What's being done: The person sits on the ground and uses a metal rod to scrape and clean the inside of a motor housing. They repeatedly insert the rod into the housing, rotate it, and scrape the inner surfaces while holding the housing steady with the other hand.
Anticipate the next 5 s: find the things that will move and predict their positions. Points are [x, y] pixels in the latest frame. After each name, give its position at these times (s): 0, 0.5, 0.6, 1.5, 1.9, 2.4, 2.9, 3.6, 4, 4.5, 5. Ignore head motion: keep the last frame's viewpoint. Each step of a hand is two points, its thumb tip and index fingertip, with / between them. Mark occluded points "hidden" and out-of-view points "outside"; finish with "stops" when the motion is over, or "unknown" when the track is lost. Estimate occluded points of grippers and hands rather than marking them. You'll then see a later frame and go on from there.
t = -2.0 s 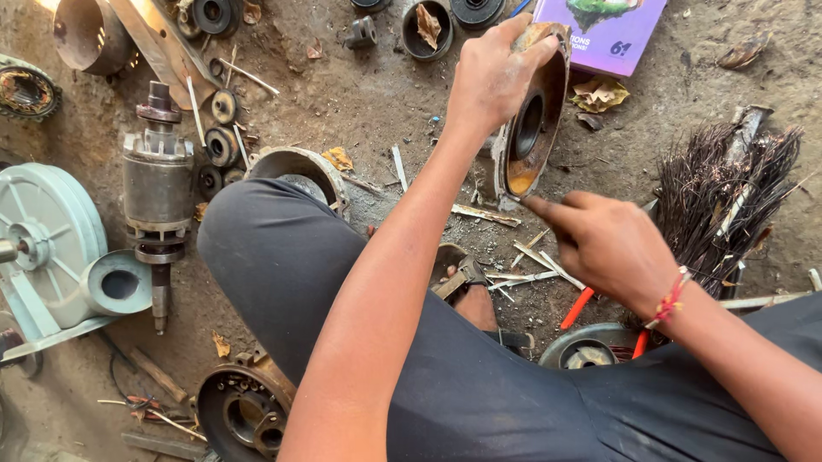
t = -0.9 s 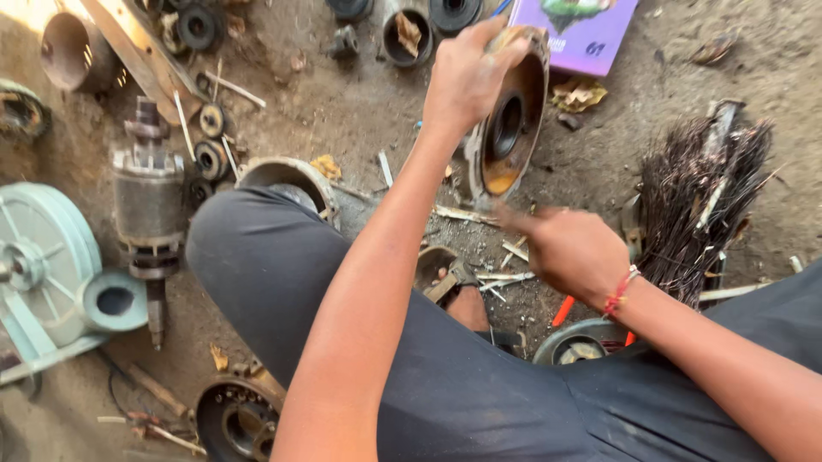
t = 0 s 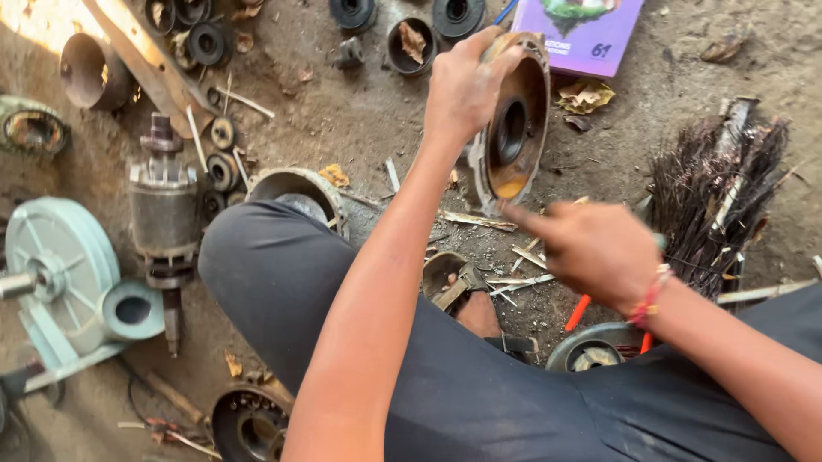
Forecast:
metal scraping rod with green handle: [546, 223] [549, 214] [548, 240] [543, 205] [543, 228] [553, 221] [550, 189] [553, 219] [569, 146] [567, 207] [576, 126]
left hand: [521, 48]/[501, 28] [524, 49]/[504, 25] [526, 44]/[503, 19] [519, 44]/[500, 23] [523, 47]/[500, 22] [517, 52]/[501, 33] [526, 31]/[519, 27] [508, 30]/[511, 24] [510, 36]/[513, 27] [518, 34]/[520, 25] [518, 37]/[521, 28]
right hand: [555, 232]/[500, 201] [560, 235]/[508, 211] [561, 240]/[507, 219] [557, 228]/[504, 197] [550, 235]/[503, 211] [558, 228]/[509, 202] [558, 207]/[509, 166] [547, 210]/[500, 175] [563, 180]/[516, 149] [562, 206]/[510, 167] [566, 185]/[512, 150]

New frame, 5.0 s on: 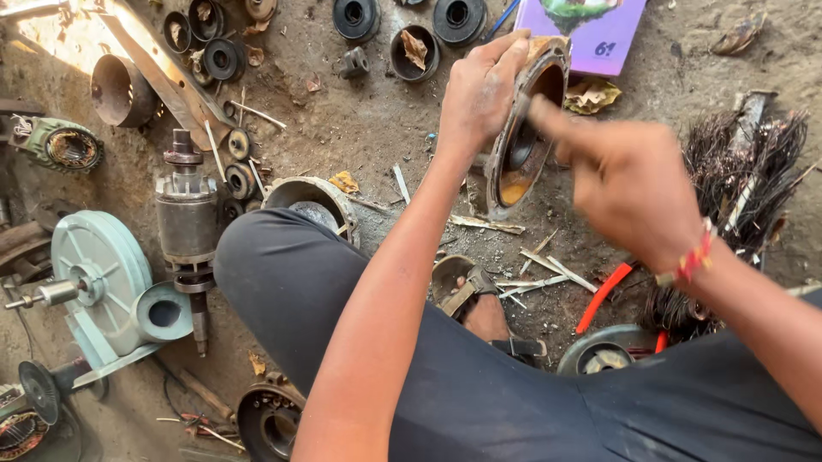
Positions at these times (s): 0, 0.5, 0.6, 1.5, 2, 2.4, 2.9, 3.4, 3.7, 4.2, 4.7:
metal scraping rod with green handle: [572, 135] [551, 245] [567, 210] [546, 228] [549, 163] [535, 195] [523, 195] [527, 154] [538, 139] [545, 153] [553, 139]
left hand: [514, 45]/[518, 34] [519, 43]/[521, 30] [522, 40]/[525, 29] [497, 49]/[505, 35] [487, 40]/[493, 33] [492, 38]/[497, 32] [492, 37]/[495, 35] [493, 43]/[495, 37] [500, 44]/[504, 37] [508, 46]/[511, 35] [510, 46]/[513, 34]
right hand: [564, 193]/[508, 161] [556, 233]/[522, 208] [560, 220]/[519, 187] [558, 225]/[508, 191] [557, 203]/[507, 165] [542, 206]/[506, 161] [525, 210]/[509, 149] [527, 184]/[515, 128] [528, 177]/[521, 119] [538, 161]/[525, 104] [563, 142]/[536, 84]

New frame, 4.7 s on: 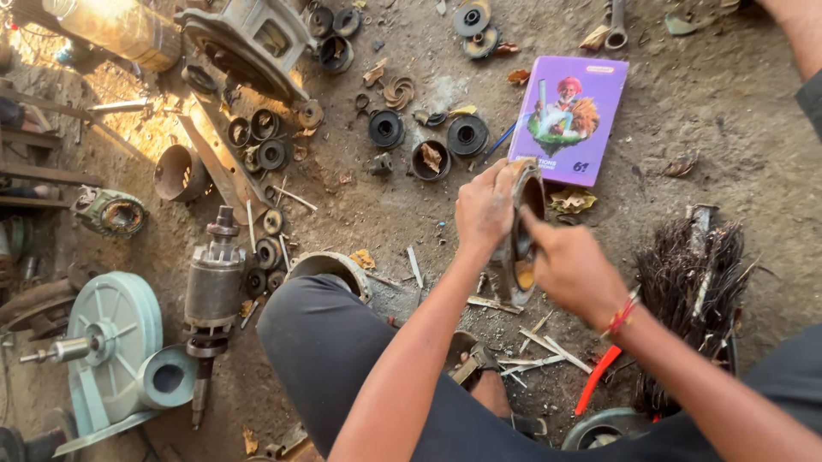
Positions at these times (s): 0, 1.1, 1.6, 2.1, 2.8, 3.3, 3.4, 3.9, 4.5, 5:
rusty round motor housing: [520, 228] [519, 234] [514, 230] [514, 232] [510, 232] [509, 226] [509, 223] [505, 225] [508, 232] [498, 238]
metal scraping rod with green handle: [542, 236] [543, 219] [535, 210] [580, 206] [535, 213] [525, 280] [528, 252] [538, 302] [547, 312] [560, 297]
left hand: [505, 166]/[508, 157] [504, 169]/[506, 159] [495, 166]/[496, 161] [488, 169]/[491, 160] [485, 170]/[495, 162] [482, 170]/[491, 161] [480, 166]/[489, 157] [491, 163]/[486, 163] [494, 180]/[472, 168] [461, 190]/[459, 185]
right hand: [550, 240]/[526, 194] [548, 227]/[522, 184] [535, 226]/[513, 187] [568, 208]/[541, 178] [533, 244]/[508, 204] [541, 276]/[490, 243] [543, 278]/[493, 247] [554, 317]/[505, 289] [561, 325]/[512, 294] [576, 314]/[535, 289]

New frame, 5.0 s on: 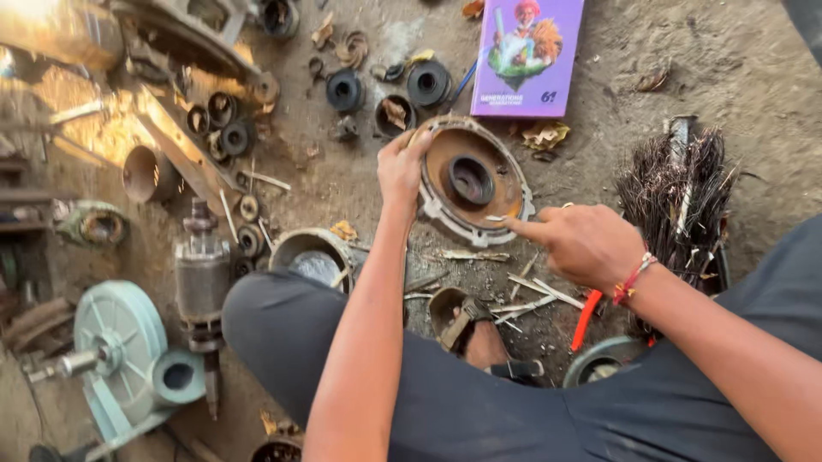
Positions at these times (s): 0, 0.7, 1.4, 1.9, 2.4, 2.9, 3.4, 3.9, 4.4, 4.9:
rusty round motor housing: [471, 181] [472, 185] [464, 197] [457, 200] [458, 195] stops
metal scraping rod with green handle: [537, 228] [563, 226] [554, 200] [535, 203] [538, 216] [535, 226] [536, 213] [534, 222] [526, 206] [529, 222]
left hand: [425, 135]/[424, 131] [418, 148]/[423, 145] [424, 161]/[416, 172] [404, 157]/[404, 184] [477, 166]/[430, 132] [509, 220]/[470, 134] [504, 200]/[469, 136] [508, 202]/[470, 136] [513, 192]/[469, 133] [518, 197]/[469, 133]
right hand: [555, 242]/[511, 224] [575, 234]/[540, 224] [571, 209]/[548, 191] [540, 224]/[529, 185] [544, 230]/[522, 193] [542, 244]/[525, 202] [548, 233]/[529, 193] [546, 239]/[528, 199] [536, 231]/[523, 185] [535, 246]/[526, 197]

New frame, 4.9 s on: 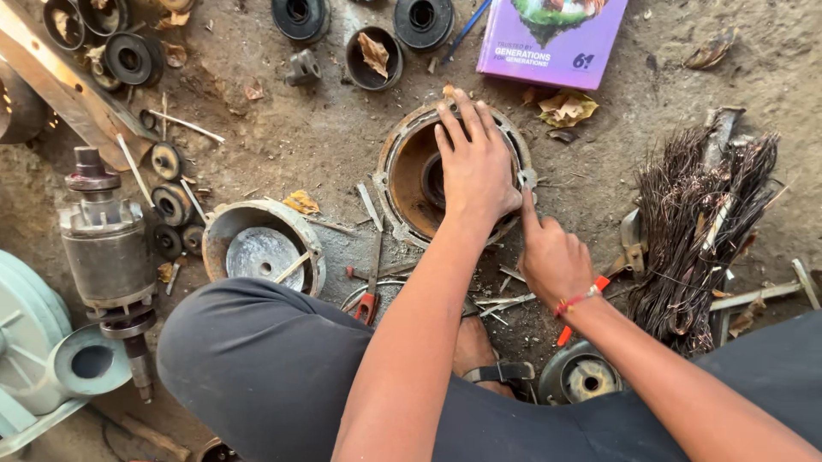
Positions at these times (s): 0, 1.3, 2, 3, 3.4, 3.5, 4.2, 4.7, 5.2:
metal scraping rod with green handle: [530, 217] [530, 229] [533, 213] [536, 210] [536, 206] [534, 184] [540, 189] [532, 172] [538, 172]
left hand: [522, 188]/[474, 104] [519, 191]/[474, 105] [519, 190]/[475, 104] [517, 189]/[475, 106] [510, 182]/[474, 105] [508, 174]/[474, 100] [503, 173]/[474, 107] stops
right hand: [534, 246]/[530, 188] [533, 244]/[529, 191] [539, 236]/[527, 186] [541, 227]/[526, 179] [543, 217]/[525, 168] [544, 210]/[523, 163] [547, 205]/[523, 159] [547, 197]/[521, 152] [544, 187]/[514, 145]

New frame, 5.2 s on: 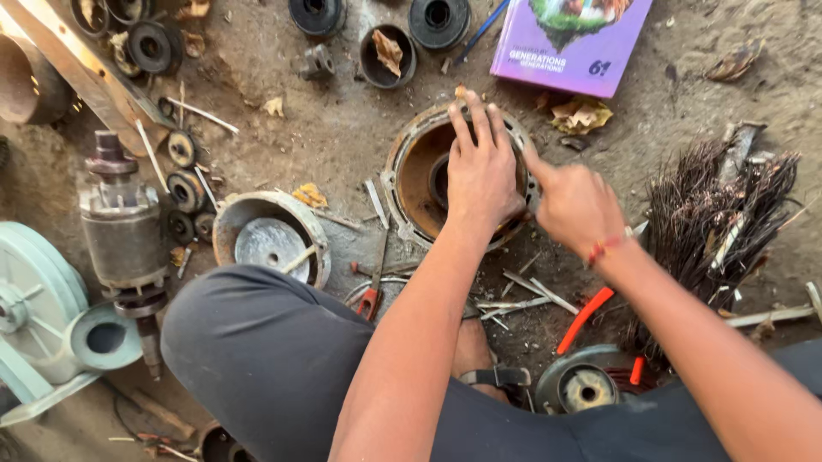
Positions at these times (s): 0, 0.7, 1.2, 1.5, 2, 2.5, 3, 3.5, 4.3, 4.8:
rusty round motor housing: [460, 176] [452, 161] [450, 160] [451, 159] stops
metal scraping rod with green handle: [545, 177] [534, 188] [536, 179] [540, 192] [538, 177] [537, 170] [536, 173] [537, 162] [540, 171] [545, 165]
left hand: [507, 173]/[486, 102] [471, 191]/[518, 112] [479, 200]/[504, 91] [476, 205]/[506, 92] [479, 187]/[509, 94] [472, 197]/[516, 96] [472, 194]/[519, 95] [468, 191]/[521, 95] [460, 204]/[518, 98] [479, 109]/[408, 54]
right hand: [549, 193]/[522, 149] [540, 205]/[521, 162] [537, 195]/[526, 155] [544, 207]/[530, 165] [541, 192]/[523, 152] [536, 180]/[521, 144] [534, 180]/[520, 144] [538, 182]/[523, 146] [537, 180]/[523, 145] [553, 181]/[527, 141]

